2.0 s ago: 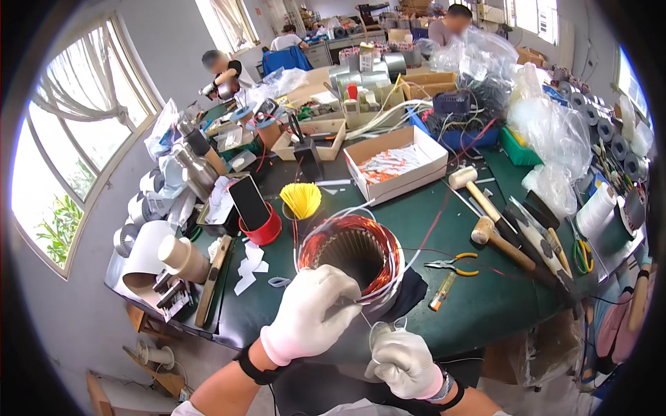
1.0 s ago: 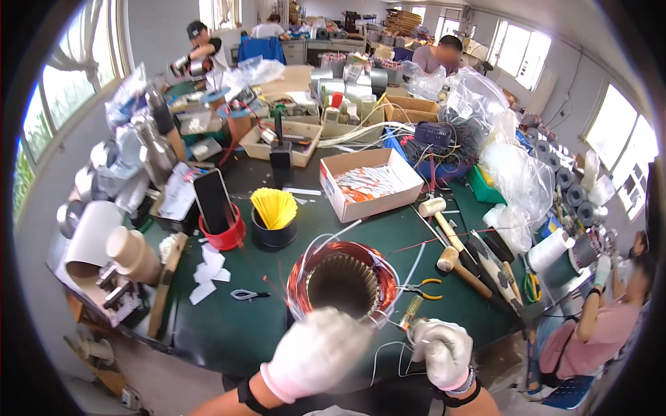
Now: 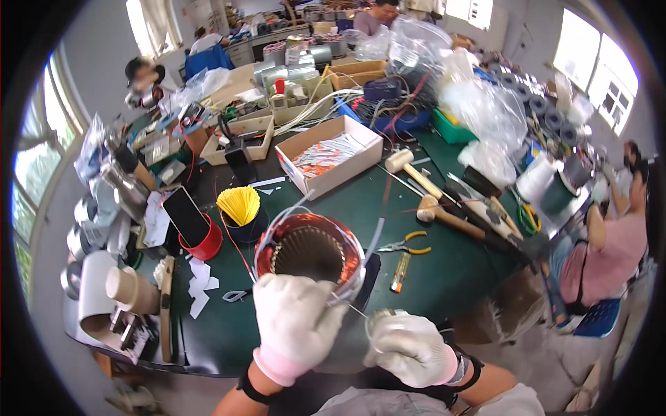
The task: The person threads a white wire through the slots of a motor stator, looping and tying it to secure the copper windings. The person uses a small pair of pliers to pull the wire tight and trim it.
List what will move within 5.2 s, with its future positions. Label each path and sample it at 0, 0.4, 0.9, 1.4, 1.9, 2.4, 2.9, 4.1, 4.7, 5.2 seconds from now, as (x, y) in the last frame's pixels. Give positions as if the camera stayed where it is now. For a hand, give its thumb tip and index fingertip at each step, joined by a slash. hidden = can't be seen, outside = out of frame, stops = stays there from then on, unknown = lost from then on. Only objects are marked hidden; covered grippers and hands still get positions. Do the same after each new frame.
motor stator with copper windings: (310, 262) (310, 268) (305, 260) (307, 265) (307, 262) (319, 272) (305, 268) (310, 268) (308, 267) (292, 268)
white lacing wire: (359, 311) (343, 351) (333, 319) (347, 335) (347, 339) (368, 361) (352, 310) (348, 307) (372, 335) (309, 375)
left hand: (337, 308)/(331, 292) (299, 311)/(298, 291) (305, 305)/(305, 289) (295, 304)/(294, 285) (307, 307)/(315, 276) (305, 294)/(285, 245) (315, 309)/(328, 294) (314, 304)/(322, 291) (313, 305)/(321, 292) (308, 314)/(319, 294)
right hand: (368, 365)/(370, 355) (389, 325)/(380, 308) (341, 313)/(329, 293) (364, 314)/(361, 304) (336, 310)/(336, 298) (312, 320)/(300, 271) (367, 339)/(370, 307) (385, 334)/(374, 322) (448, 346)/(443, 333) (315, 336)/(309, 325)

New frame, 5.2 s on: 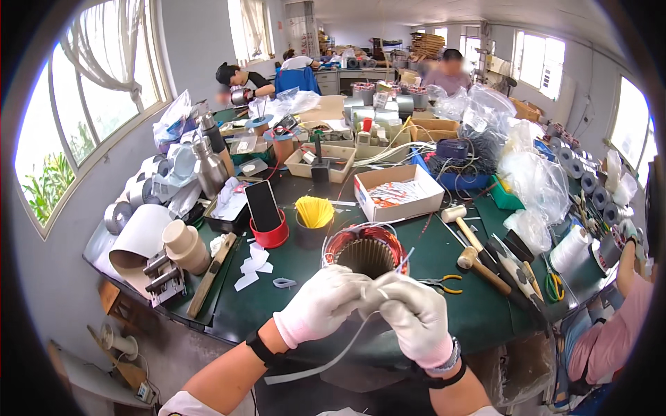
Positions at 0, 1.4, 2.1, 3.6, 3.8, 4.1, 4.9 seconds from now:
motor stator with copper windings: (363, 262) (376, 269) (379, 268) (374, 264) (367, 265) (372, 263) (383, 286)
white lacing wire: (346, 350) (380, 332) (378, 316) (428, 366) (416, 365) (422, 324) (502, 374)
left hand: (360, 304)/(377, 288) (353, 299)/(362, 279) (360, 302)/(375, 261) (371, 300)/(382, 276) (377, 302)/(377, 291) (396, 303)/(390, 292) (391, 319)/(393, 309)
right hand: (372, 310)/(368, 302) (399, 327)/(403, 318) (382, 317)/(390, 303) outside (495, 392)/(497, 390) (424, 343)/(414, 333) (512, 354)/(510, 349)

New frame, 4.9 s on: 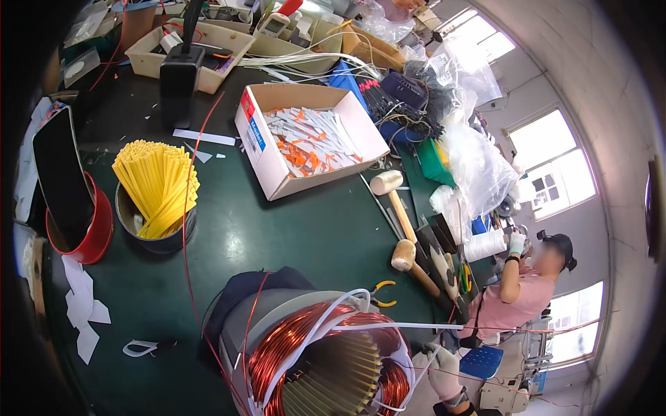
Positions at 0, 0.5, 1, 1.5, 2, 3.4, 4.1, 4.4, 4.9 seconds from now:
motor stator with copper windings: (317, 359) (313, 360) (310, 361) (312, 360) (318, 353) (324, 356) (322, 356) (328, 374) (334, 376)
white lacing wire: (425, 370) (384, 397) (429, 390) (420, 375) outside hidden outside outside outside
left hand: outside outside/(369, 414) outside/(378, 412) outside outside/(354, 412) (300, 397)/(309, 389) (295, 402)/(306, 385) (303, 404)/(338, 391) (316, 405)/(361, 394)
right hand: (431, 351)/(428, 345) outside (510, 402)/outside (516, 396)/(484, 415) outside outside (370, 410)/(375, 403) (471, 342)/(469, 324) (415, 348)/(413, 348)

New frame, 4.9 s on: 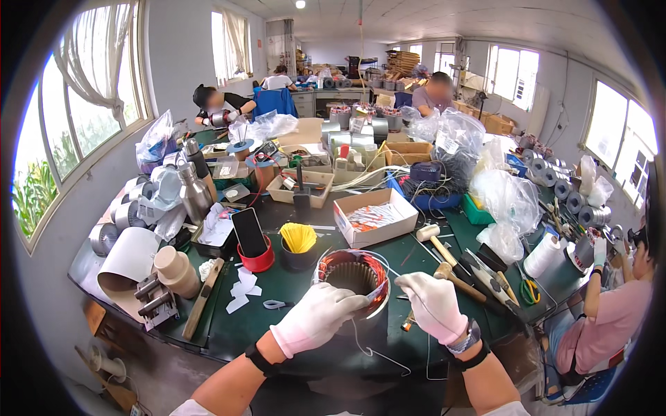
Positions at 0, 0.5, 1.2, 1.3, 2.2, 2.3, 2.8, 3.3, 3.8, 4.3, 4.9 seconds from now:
right hand: (408, 291)/(398, 282) (372, 258)/(379, 252) (413, 254)/(405, 250) (413, 255)/(404, 250) (417, 249)/(413, 237) (418, 257)/(414, 252) (392, 280)/(390, 277) (378, 263)/(374, 258) (392, 277)/(383, 275) (370, 304)/(369, 295) (382, 292)/(378, 285)

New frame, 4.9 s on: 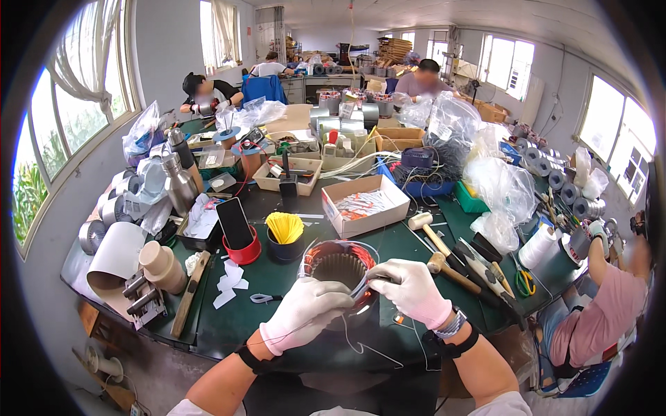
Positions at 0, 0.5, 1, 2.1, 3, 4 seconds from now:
white lacing wire: (360, 346) (360, 345) (359, 347) (360, 347) (368, 324) (404, 353)
right hand: (374, 285)/(369, 278) (372, 278)/(367, 272) (382, 290)/(376, 279) (361, 303)/(364, 295) (394, 324)/(384, 314) outside

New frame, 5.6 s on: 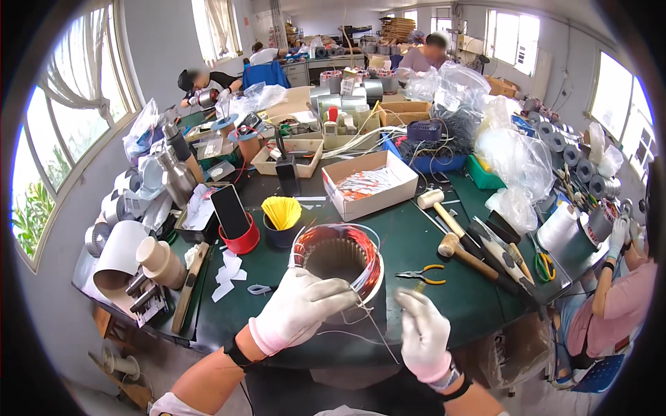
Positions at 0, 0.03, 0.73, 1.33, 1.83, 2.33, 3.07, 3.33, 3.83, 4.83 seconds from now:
white lacing wire: (377, 328) (378, 328) (356, 324) (360, 323) (361, 328) (356, 320) (364, 319) (357, 321) (357, 312) (342, 320)
left hand: (336, 310)/(352, 297) (337, 310)/(354, 298) (332, 309)/(349, 298) (337, 315)/(353, 304) (335, 317)/(343, 295) (308, 326)/(307, 313) (339, 278)/(340, 274) (245, 288)/(244, 278) (330, 300)/(341, 278) (318, 300)/(321, 282)
right hand: (396, 316)/(390, 295) (402, 319)/(400, 298) (363, 335)/(351, 329) (383, 346)/(376, 351) (372, 330)/(361, 341) (356, 333)/(349, 347) (367, 332)/(360, 344) (359, 336)/(354, 350) (363, 332)/(356, 346) (305, 374)/(314, 365)

